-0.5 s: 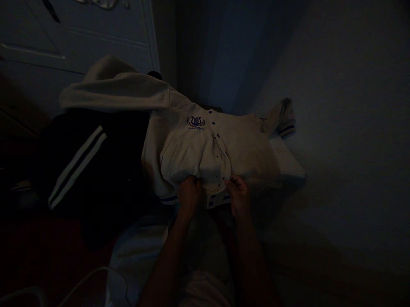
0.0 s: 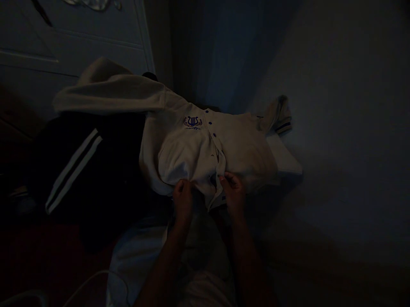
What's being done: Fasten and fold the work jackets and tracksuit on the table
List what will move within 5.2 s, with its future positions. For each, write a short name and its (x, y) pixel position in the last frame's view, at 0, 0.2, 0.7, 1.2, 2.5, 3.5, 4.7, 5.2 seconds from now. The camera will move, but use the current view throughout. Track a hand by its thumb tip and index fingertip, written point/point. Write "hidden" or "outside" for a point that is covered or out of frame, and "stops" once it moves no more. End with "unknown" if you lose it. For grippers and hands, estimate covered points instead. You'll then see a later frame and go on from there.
left hand: (189, 183)/(188, 189) (190, 177)/(190, 180) (205, 179)/(201, 185) (207, 177)/(208, 179) (213, 178)/(214, 179) (206, 165)/(206, 162) (209, 148)/(209, 154) (212, 152)/(208, 147)
right hand: (221, 177)/(222, 175) (220, 176)/(221, 174) (221, 176)/(222, 174) (217, 175)/(222, 167) (215, 175)/(218, 168) (214, 156)/(218, 153) (218, 151)/(216, 149) (219, 151)/(217, 149)

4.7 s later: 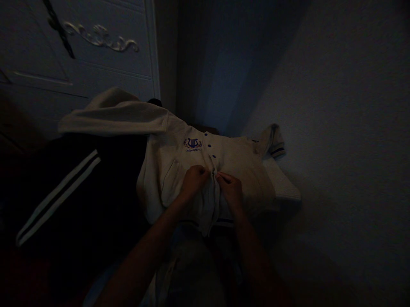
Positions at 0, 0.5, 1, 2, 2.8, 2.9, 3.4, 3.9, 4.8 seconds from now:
left hand: (207, 171)/(208, 177) (211, 175)/(207, 171) (213, 177)/(209, 172) (204, 157)/(204, 159) (203, 152)/(199, 158) (202, 150)/(199, 157) (205, 153)/(203, 158) (207, 157)/(204, 160) (205, 153)/(204, 158)
right hand: (217, 175)/(215, 173) (218, 175)/(216, 172) (214, 176)/(214, 173) (215, 164)/(218, 159) (217, 155)/(217, 155) (215, 152)/(215, 153) (212, 152)/(212, 153) (212, 153)/(211, 153) (209, 156)/(210, 153)

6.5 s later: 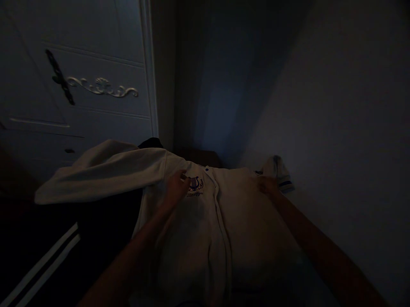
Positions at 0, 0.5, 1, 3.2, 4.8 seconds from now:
cream varsity jacket with blue trim: (211, 222) (208, 219) (213, 214) (209, 230) (214, 240)
left hand: (188, 178)/(187, 172) (132, 158)/(126, 156) (129, 130)/(128, 131) outside/(176, 300) outside

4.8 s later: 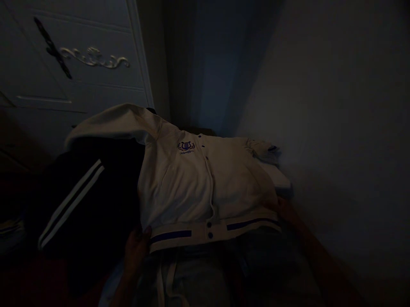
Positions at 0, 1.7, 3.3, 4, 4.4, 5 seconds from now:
cream varsity jacket with blue trim: (204, 183) (202, 175) (198, 165) (195, 172) stops
left hand: (150, 226)/(146, 224) (223, 191)/(223, 173) (208, 158)/(203, 149) (204, 148)/(203, 158) (223, 168)/(219, 151) (187, 187)/(196, 192)

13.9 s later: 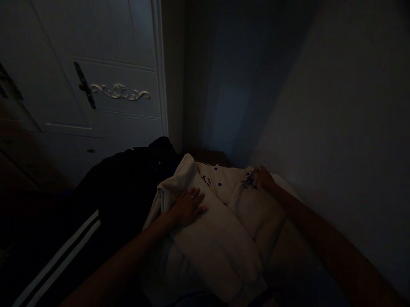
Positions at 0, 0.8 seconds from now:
left hand: (206, 208)/(204, 195) (214, 197)/(213, 187)
right hand: (252, 171)/(257, 169) (263, 173)/(269, 175)

